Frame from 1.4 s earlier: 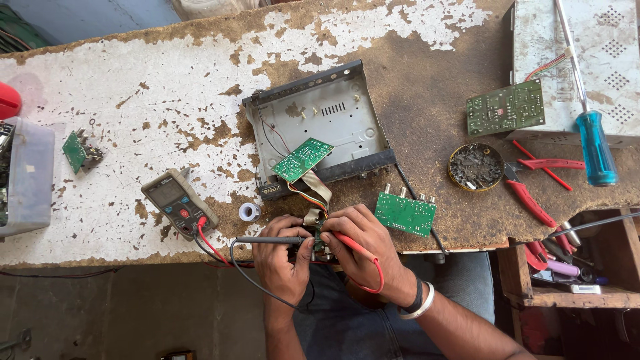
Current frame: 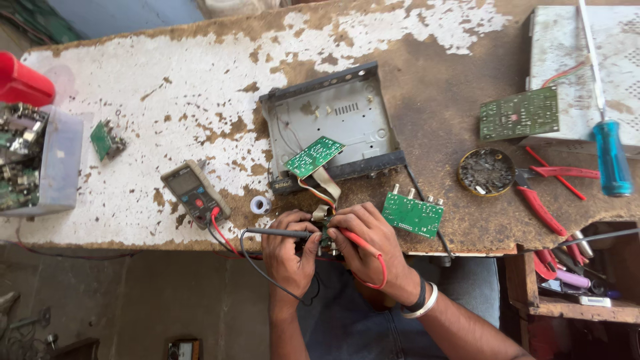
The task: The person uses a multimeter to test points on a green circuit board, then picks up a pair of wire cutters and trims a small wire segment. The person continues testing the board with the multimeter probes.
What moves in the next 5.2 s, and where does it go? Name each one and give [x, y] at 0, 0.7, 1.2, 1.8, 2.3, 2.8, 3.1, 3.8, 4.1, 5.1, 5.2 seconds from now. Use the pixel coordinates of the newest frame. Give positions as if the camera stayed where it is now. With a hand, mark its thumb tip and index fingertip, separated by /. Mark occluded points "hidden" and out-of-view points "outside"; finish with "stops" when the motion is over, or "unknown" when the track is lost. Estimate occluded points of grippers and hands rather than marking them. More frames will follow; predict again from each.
red multimeter probe: [359, 242] [361, 255] [358, 246] [357, 240] [366, 224] [354, 223] [361, 214] [356, 224] stops
black multimeter probe: [279, 233] [273, 244] [276, 239] [274, 231] [268, 231] stops
left hand: [321, 232]/[313, 230] [320, 241]/[313, 236] [314, 233]/[309, 231] [308, 234]/[299, 229] [302, 232]/[293, 228] stops
right hand: [331, 233]/[334, 225] [333, 240]/[340, 231] [327, 233]/[330, 224] [318, 226]/[320, 221] [320, 216]/[326, 216] [325, 223]/[325, 217] [324, 214]/[333, 212] [313, 215]/[320, 217] stops

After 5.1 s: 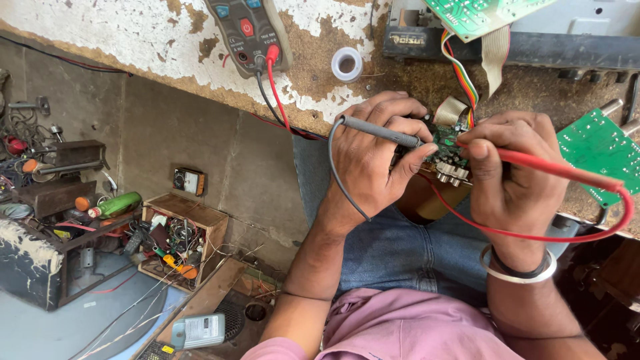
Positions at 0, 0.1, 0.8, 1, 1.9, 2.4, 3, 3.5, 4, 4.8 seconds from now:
red multimeter probe: [545, 166] [543, 166] [537, 170] [551, 165] [543, 170] [551, 163] [550, 161] [563, 147] [565, 142] [560, 154]
right hand: [467, 133]/[470, 140] [465, 133]/[468, 141] [463, 131]/[470, 140] [470, 132]/[472, 140] [459, 136]/[464, 144] [492, 136]/[479, 145] [474, 137]/[471, 149] [523, 132]/[505, 140] [512, 125]/[489, 134] [495, 125]/[483, 139]

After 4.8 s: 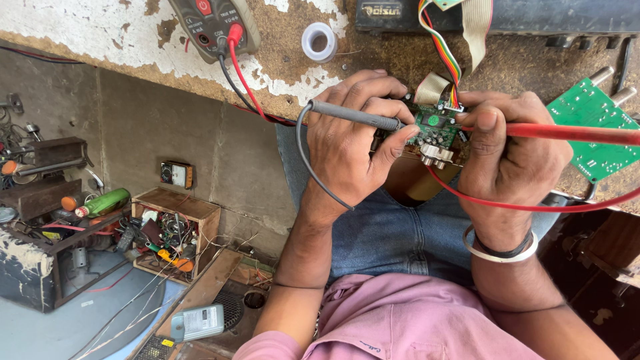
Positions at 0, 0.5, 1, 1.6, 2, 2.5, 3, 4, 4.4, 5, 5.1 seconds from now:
red multimeter probe: [555, 132] [572, 205] [509, 178] [515, 167] [563, 176] [552, 183] [550, 171] [547, 177] stops
black multimeter probe: [358, 116] [363, 119] [361, 118] [337, 117] [317, 112] [306, 97] [283, 94] [304, 120] [293, 134] [319, 135] [334, 142]
small black capacitor: [462, 136] [462, 136] [462, 136] [481, 130] [494, 116] stops
left hand: [421, 132]/[405, 117] [423, 135]/[407, 120] [424, 135]/[407, 120] [403, 142]/[387, 133] [391, 133]/[381, 122] [381, 116]/[378, 110] [358, 119]/[353, 104] [380, 125]/[373, 112] [359, 130]/[352, 119] [374, 135]/[373, 121] [387, 142]/[387, 122]
right hand: [484, 104]/[473, 119] [541, 190]/[531, 170] [457, 148]/[494, 145] [480, 137]/[503, 137] [551, 215]/[561, 127] [507, 158]/[532, 149] [490, 145]/[503, 133] [468, 137]/[484, 135] stops

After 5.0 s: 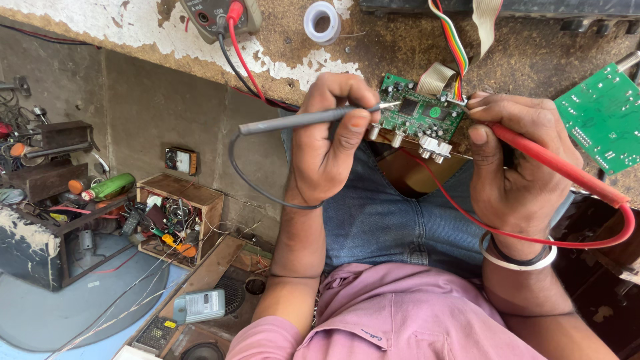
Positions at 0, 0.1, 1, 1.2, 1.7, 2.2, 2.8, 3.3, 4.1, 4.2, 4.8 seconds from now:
red multimeter probe: [550, 160] [551, 160] [555, 162] [555, 164] [548, 163] outside [610, 137] [566, 200] [558, 205] [563, 200] [570, 182]
black multimeter probe: [310, 118] [325, 125] [373, 157] [374, 157] [372, 156] [278, 140] [370, 138] [380, 137] [374, 132] [366, 132] [340, 143]
green circuit board with metal jacks: [604, 117] [604, 117] [604, 117] [604, 117] [604, 117] [604, 117] [583, 115] [532, 155] [507, 134] stops
left hand: [366, 117]/[367, 103] [380, 124]/[381, 104] [428, 142]/[430, 115] [430, 142]/[432, 116] [427, 142]/[426, 114] [310, 120]/[307, 78] [408, 163]/[364, 66] [414, 149]/[377, 64] [407, 146]/[373, 66] [403, 153]/[361, 71] [397, 139]/[349, 105]
right hand: [467, 116]/[485, 118] [467, 117]/[485, 118] [469, 125]/[485, 119] [468, 125]/[486, 116] [462, 121]/[478, 114] [576, 148]/outside [559, 134]/outside [527, 159]/[553, 193] [502, 186]/[545, 202] [503, 180]/[549, 197] [513, 164]/[567, 175]

